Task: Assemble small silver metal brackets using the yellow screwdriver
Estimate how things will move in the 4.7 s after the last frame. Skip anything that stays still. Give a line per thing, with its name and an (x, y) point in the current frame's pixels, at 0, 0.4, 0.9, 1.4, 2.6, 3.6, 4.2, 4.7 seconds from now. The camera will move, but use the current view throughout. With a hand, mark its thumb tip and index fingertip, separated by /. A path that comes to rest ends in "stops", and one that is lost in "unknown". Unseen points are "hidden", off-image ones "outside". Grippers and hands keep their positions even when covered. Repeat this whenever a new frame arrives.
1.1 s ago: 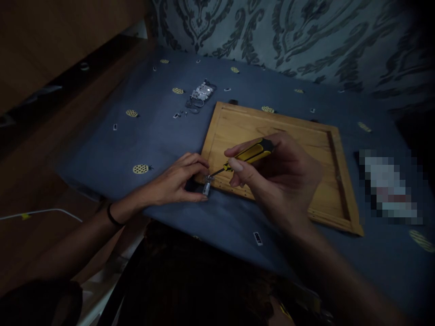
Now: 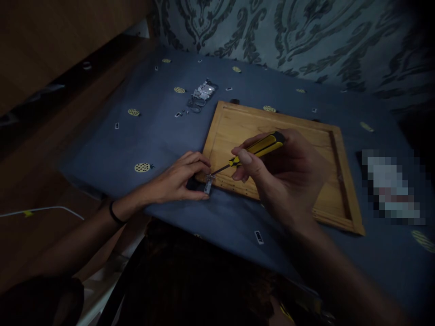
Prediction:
yellow and black screwdriver: (251, 152) (247, 151) (228, 144) (249, 143) (238, 144) (248, 148) (249, 152) (259, 147)
right hand: (229, 153)/(246, 153) (232, 154)/(236, 145) (206, 154)/(230, 148) (223, 148)/(251, 146) (210, 151)/(243, 153) (223, 150)/(251, 155) (227, 153)/(249, 155) (238, 143)/(253, 154)

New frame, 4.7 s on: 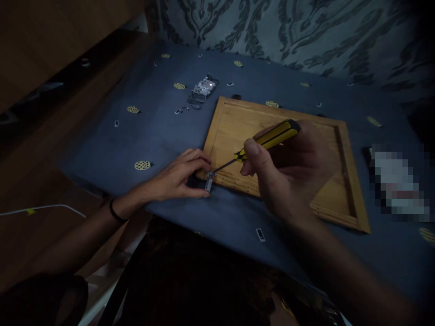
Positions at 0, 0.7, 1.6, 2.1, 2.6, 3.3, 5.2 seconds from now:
yellow and black screwdriver: (262, 143) (253, 147) (306, 123) (262, 132) (261, 140) (258, 142) (237, 137)
right hand: (239, 139)/(256, 151) (223, 152)/(244, 148) (322, 100)/(302, 122) (275, 107)/(266, 123) (258, 130)/(255, 136) (248, 138)/(250, 142) (213, 148)/(227, 146)

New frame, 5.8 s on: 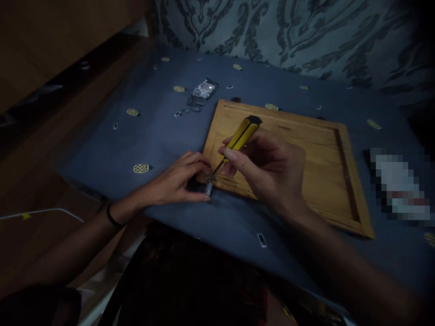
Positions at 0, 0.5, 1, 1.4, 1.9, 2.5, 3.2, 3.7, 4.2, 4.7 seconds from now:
yellow and black screwdriver: (238, 140) (261, 143) (255, 149) (243, 146) (251, 149) (252, 148) (238, 149) (273, 135) (251, 146) (244, 149)
right hand: (216, 153)/(224, 152) (238, 145)/(249, 151) (230, 152)/(239, 153) (219, 160)/(220, 147) (222, 155)/(230, 158) (224, 156)/(231, 154) (212, 167)/(227, 160) (235, 141)/(257, 148) (222, 159)/(243, 159) (218, 164)/(218, 160)

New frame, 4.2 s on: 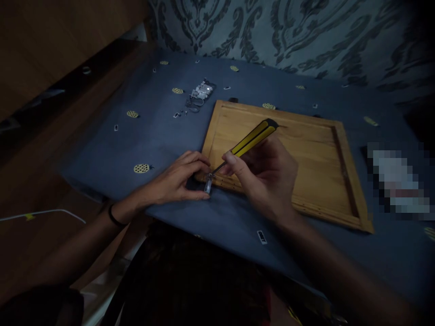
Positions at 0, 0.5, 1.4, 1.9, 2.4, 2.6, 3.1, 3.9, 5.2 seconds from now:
yellow and black screwdriver: (247, 143) (240, 146) (247, 146) (244, 148) (238, 146) (269, 135) (245, 145) (243, 146) (253, 148)
right hand: (219, 157)/(240, 156) (215, 161)/(215, 157) (219, 158)/(227, 159) (214, 159)/(224, 158) (209, 163)/(224, 165) (224, 150)/(244, 155) (213, 162)/(228, 161) (213, 164)/(223, 152) (218, 158)/(235, 158)

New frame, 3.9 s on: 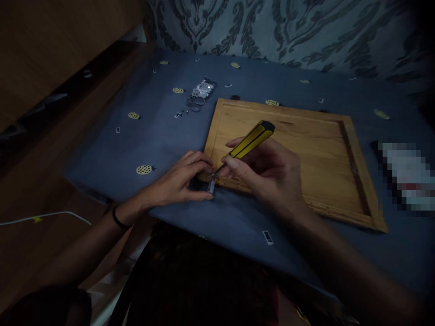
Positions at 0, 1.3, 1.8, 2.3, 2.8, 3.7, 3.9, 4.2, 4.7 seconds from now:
yellow and black screwdriver: (247, 145) (257, 147) (249, 152) (272, 146) (257, 149) (251, 156) (251, 157) (251, 152) (274, 149)
right hand: (216, 164)/(225, 151) (221, 159)/(239, 158) (219, 162)/(239, 170) (229, 151)/(247, 158) (224, 157)/(238, 162) (223, 161)/(238, 169) (224, 161)/(239, 172) (221, 158)/(236, 166) (230, 150)/(249, 161)

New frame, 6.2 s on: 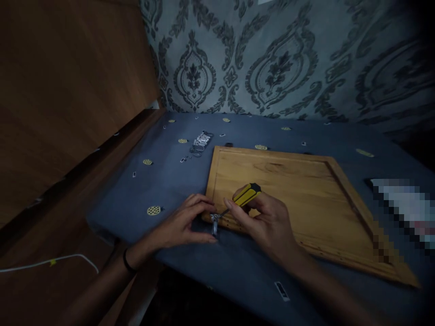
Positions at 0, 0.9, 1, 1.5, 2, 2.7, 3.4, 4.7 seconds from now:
left hand: (218, 244)/(220, 213) (183, 159)/(185, 161) (183, 159)/(185, 162) (181, 158)/(183, 160) (223, 209)/(215, 214) (220, 216)/(216, 219) (219, 218)/(214, 220) (218, 240)/(217, 215)

